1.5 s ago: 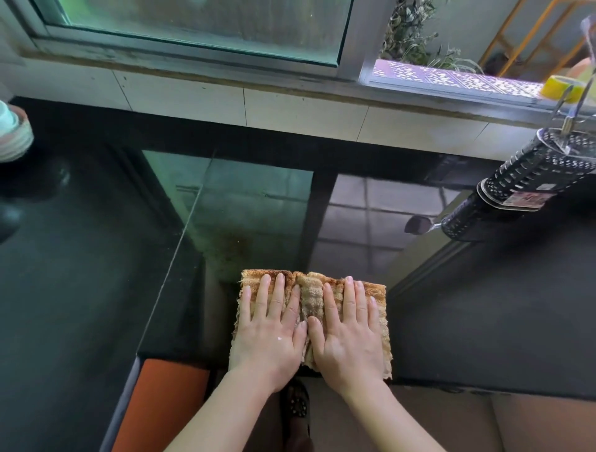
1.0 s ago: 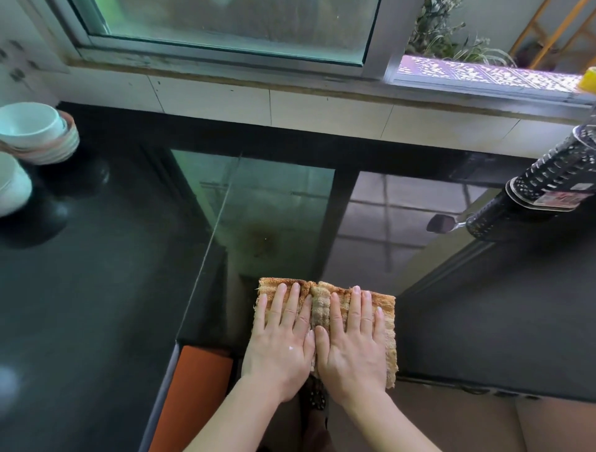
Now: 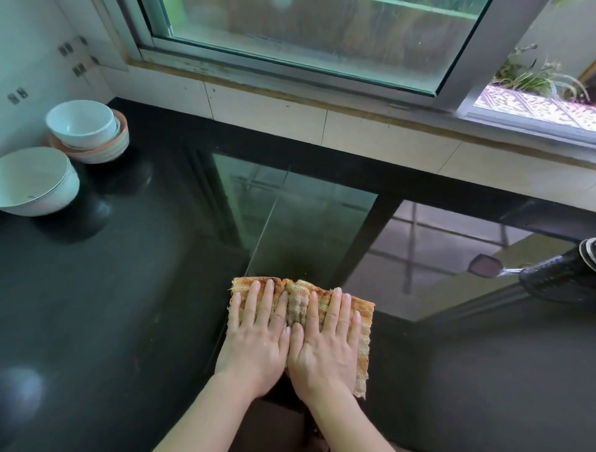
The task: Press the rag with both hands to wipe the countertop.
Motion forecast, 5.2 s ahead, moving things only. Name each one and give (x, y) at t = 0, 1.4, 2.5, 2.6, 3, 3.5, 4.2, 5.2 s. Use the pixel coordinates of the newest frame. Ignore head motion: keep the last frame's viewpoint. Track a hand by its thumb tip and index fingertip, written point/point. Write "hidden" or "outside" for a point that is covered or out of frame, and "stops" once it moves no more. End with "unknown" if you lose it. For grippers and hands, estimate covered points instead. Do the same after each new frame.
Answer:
stained tan rag: (298, 322) (327, 174) (296, 170) (288, 169) (277, 169) (281, 169) (392, 198) (517, 231)
left hand: (286, 329)/(276, 299) (322, 174)/(312, 156) (296, 175)/(274, 159) (289, 173)/(266, 158) (290, 175)/(258, 155) (290, 170)/(265, 154) (402, 200)/(373, 185) (528, 235)/(501, 211)
right hand: (300, 323)/(318, 297) (329, 168)/(332, 153) (299, 167)/(298, 147) (289, 165)/(286, 147) (275, 156)/(272, 147) (281, 159)/(273, 144) (394, 188)/(382, 171) (524, 226)/(513, 206)

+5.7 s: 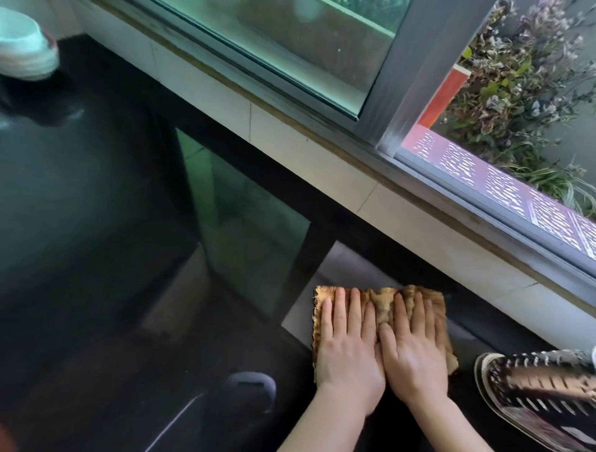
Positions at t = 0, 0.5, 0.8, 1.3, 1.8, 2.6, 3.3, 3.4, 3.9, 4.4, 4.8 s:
stained tan rag: (383, 323) (261, 249) (197, 212) (118, 186) (133, 210) (297, 314) (402, 409) (403, 416) (299, 382) (172, 291) (70, 247)
left hand: (375, 336)/(365, 292) (251, 259)/(234, 222) (192, 218)/(166, 186) (122, 193)/(87, 169) (142, 216)/(106, 197) (309, 326)/(271, 295) (406, 427)/(375, 380) (402, 436)/(376, 387) (297, 404)/(270, 357) (166, 307)/(143, 269) (58, 259)/(32, 229)
right hand: (389, 321)/(401, 292) (264, 238)/(283, 213) (199, 198)/(220, 176) (118, 174)/(131, 151) (134, 197)/(139, 174) (300, 303)/(299, 266) (409, 399)/(409, 349) (409, 408)/(412, 355) (300, 375)/(313, 323) (166, 281)/(191, 242) (64, 235)/(91, 199)

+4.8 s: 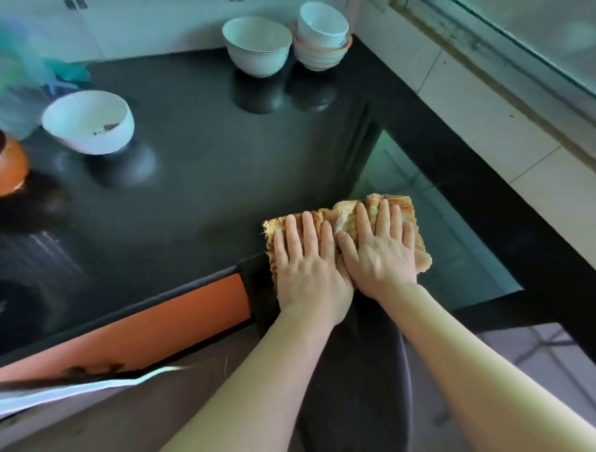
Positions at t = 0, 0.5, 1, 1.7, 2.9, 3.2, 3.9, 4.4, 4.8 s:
stained tan rag: (343, 242) (299, 241) (340, 338) outside outside outside outside outside hidden
left hand: (341, 253)/(322, 215) (298, 252)/(273, 217) (344, 366)/(305, 319) outside outside outside outside outside unknown
right hand: (343, 230)/(364, 201) (300, 228)/(316, 196) (343, 333)/(348, 282) outside outside outside outside outside unknown

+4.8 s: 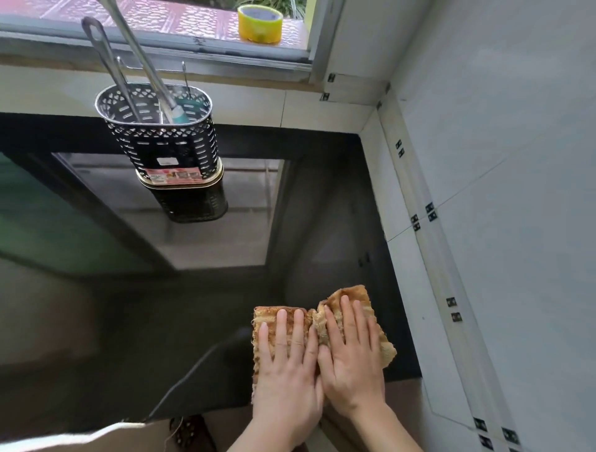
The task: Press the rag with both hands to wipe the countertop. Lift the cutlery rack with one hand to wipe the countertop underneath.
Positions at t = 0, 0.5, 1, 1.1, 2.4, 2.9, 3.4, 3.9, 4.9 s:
stained tan rag: (319, 343) (352, 299) (334, 213) (331, 201) (326, 153) (311, 151) (286, 162) (284, 165) (109, 183)
perforated metal cutlery rack with utensils: (166, 140) (166, 140) (166, 140) (166, 140) (166, 140) (166, 140) (166, 140) (175, 141) (24, 90)
left hand: (321, 370)/(306, 329) (352, 320)/(340, 291) (337, 223)/(329, 195) (334, 208)/(326, 183) (299, 146)/(304, 144) (247, 84)/(252, 99) (109, 55)/(98, 56) (112, 103)/(136, 122) outside
right hand: (324, 340)/(328, 306) (355, 293)/(369, 268) (338, 203)/(354, 190) (334, 190)/(352, 179) (305, 138)/(339, 133) (283, 138)/(312, 128) (260, 140)/(293, 132) (252, 152)/(281, 133) (66, 171)/(89, 150)

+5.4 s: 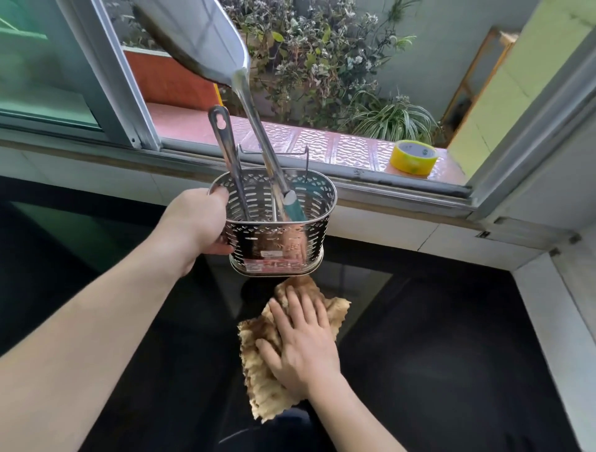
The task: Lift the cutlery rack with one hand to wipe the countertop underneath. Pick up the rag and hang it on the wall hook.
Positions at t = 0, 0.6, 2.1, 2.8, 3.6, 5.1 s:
stained tan rag: (284, 343) (468, 357) (256, 365) (344, 411) (340, 406) outside
perforated metal cutlery rack with utensils: (275, 226) (343, 232) (286, 232) (314, 272) (315, 273) (312, 300)
left hand: (223, 186)/(237, 206) (291, 189)/(304, 209) (240, 194)/(252, 212) (271, 230)/(282, 250) (282, 225)/(287, 252) outside
right hand: (261, 336)/(275, 296) (441, 332)/(461, 309) (225, 365)/(251, 319) (314, 392)/(350, 361) (307, 372)/(353, 358) outside

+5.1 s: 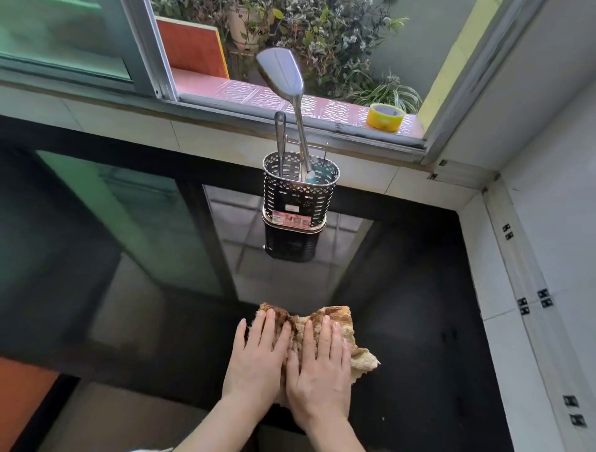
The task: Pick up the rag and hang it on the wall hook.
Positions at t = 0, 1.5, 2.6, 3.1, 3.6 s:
stained tan rag: (303, 349) (338, 380) hidden hidden hidden
left hand: (286, 384)/(275, 341) (310, 333)/(304, 332) unknown
right hand: (293, 352)/(311, 327) (357, 357)/(352, 360) unknown

